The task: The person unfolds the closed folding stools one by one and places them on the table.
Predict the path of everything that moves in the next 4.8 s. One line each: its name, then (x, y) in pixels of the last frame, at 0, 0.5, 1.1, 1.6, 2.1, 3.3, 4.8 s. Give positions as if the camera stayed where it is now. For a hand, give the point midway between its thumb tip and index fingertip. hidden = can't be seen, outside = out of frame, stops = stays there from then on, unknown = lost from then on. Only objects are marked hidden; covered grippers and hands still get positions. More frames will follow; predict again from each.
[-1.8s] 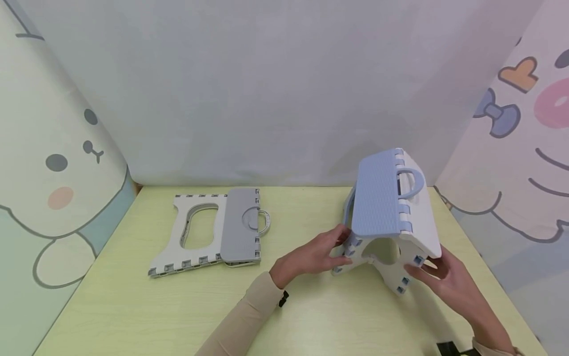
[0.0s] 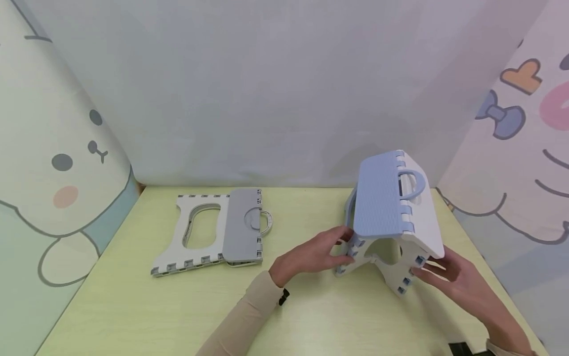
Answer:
left hand: (358, 253) (354, 250) (349, 241) (345, 228) (348, 220) (373, 235) (376, 237)
right hand: (421, 261) (425, 262) (434, 258) (444, 251) (456, 241) (433, 246) (436, 249)

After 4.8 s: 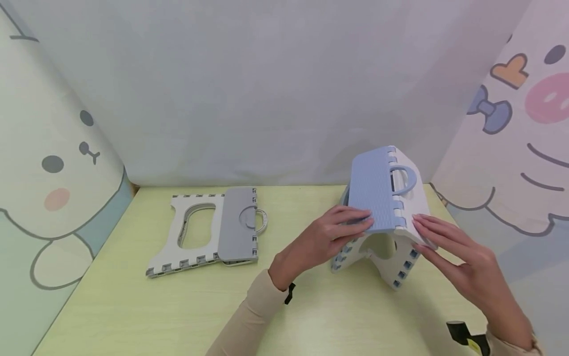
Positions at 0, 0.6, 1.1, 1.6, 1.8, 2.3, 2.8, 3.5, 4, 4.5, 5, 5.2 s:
left hand: (369, 233) (370, 231) (370, 230) (370, 228) (370, 228) (371, 229) (369, 229) (358, 232) (348, 231) (338, 233) (329, 237) (325, 239)
right hand: (427, 244) (429, 243) (429, 242) (426, 241) (423, 242) (424, 243) (422, 241) (411, 241) (402, 244) (389, 249) (374, 258) (367, 261)

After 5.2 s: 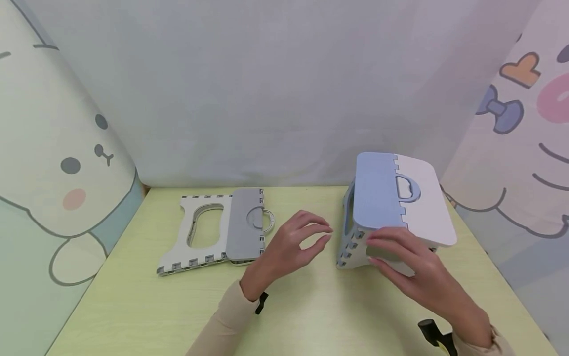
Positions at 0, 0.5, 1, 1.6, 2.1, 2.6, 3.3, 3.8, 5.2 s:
left hand: (331, 238) (324, 243) (317, 247) (311, 250) (300, 253) (290, 253) (274, 251) (263, 250) (241, 245)
right hand: (373, 260) (358, 266) (348, 269) (337, 272) (331, 271) (323, 264) (313, 254) (309, 249) (296, 238)

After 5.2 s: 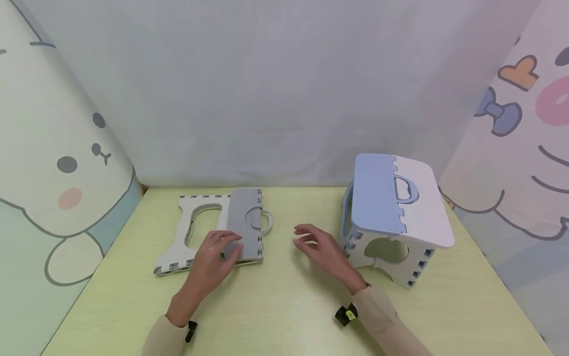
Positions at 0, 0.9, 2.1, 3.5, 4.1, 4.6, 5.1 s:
left hand: (239, 246) (225, 248) (213, 251) (208, 258) stops
right hand: (294, 238) (285, 235) (277, 230) (267, 225) stops

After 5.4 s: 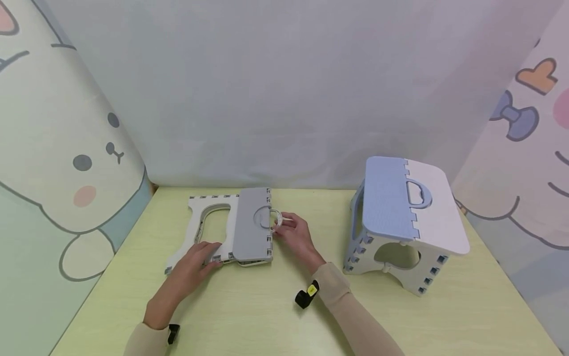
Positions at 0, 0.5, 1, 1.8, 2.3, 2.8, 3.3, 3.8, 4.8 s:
gray and white folding stool: (229, 228) (231, 228) (233, 227) (235, 226) (237, 225) (237, 225) (239, 225) (240, 225) (245, 223)
left hand: (218, 258) (220, 259) (222, 259) (226, 260) (227, 261) (228, 261) (231, 261) (232, 262) (241, 265)
right hand: (276, 224) (278, 220) (280, 217) (283, 210) (284, 206) (284, 203) (286, 200) (286, 198) (288, 192)

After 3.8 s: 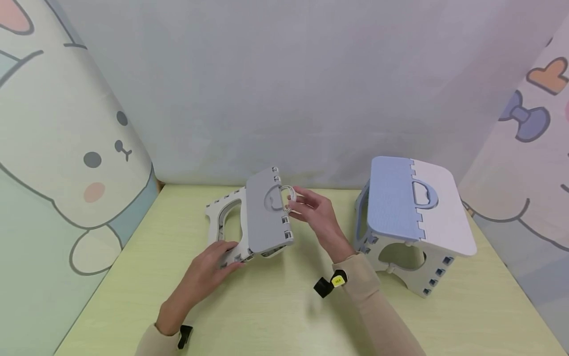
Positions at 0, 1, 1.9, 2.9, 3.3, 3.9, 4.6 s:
gray and white folding stool: (244, 222) (250, 221) (252, 221) stops
left hand: (237, 260) (245, 262) (250, 264) (256, 264) stops
right hand: (291, 197) (293, 191) (291, 187) (289, 180) (289, 179) (285, 176) (280, 174)

